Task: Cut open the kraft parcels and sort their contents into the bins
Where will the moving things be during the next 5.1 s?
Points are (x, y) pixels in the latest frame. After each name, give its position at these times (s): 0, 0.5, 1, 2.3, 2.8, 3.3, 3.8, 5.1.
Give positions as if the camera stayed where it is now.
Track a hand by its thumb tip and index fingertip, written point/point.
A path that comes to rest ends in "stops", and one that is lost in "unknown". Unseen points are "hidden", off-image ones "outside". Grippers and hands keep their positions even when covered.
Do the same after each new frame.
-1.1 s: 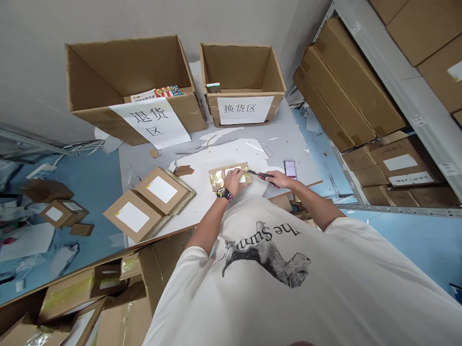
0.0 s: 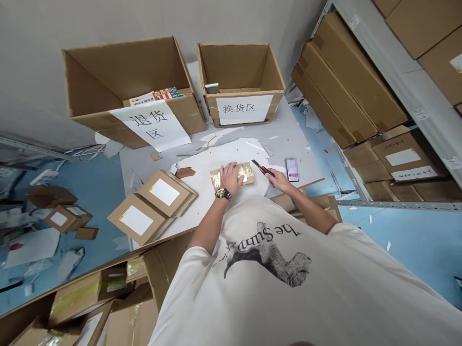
red and black utility knife: (263, 169) (261, 169) (264, 177) (259, 171) (272, 151) (236, 169) (209, 185) (213, 189)
small kraft parcel with shiny yellow tape: (232, 176) (232, 176) (232, 176) (232, 176) (232, 176) (230, 179) (233, 176) (249, 176)
left hand: (242, 176)/(243, 166) (242, 173)/(241, 163) (242, 170)/(242, 162) (242, 169)/(241, 162) (245, 172)/(243, 164) (236, 169)/(234, 163) (208, 183)/(207, 184) (214, 193)/(213, 191)
right hand: (263, 173)/(263, 173) (264, 173)/(262, 172) (269, 181)/(265, 175) (264, 175)/(260, 167) (274, 156)/(273, 150) (237, 168)/(234, 163) (240, 182)/(234, 176) (242, 188)/(237, 180)

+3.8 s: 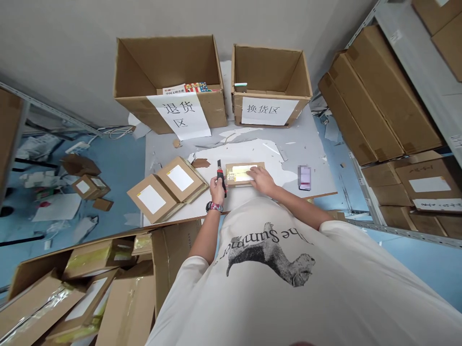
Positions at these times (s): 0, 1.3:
small kraft parcel with shiny yellow tape: (245, 174) (261, 177)
left hand: (221, 176)/(220, 177) (225, 187)/(224, 185)

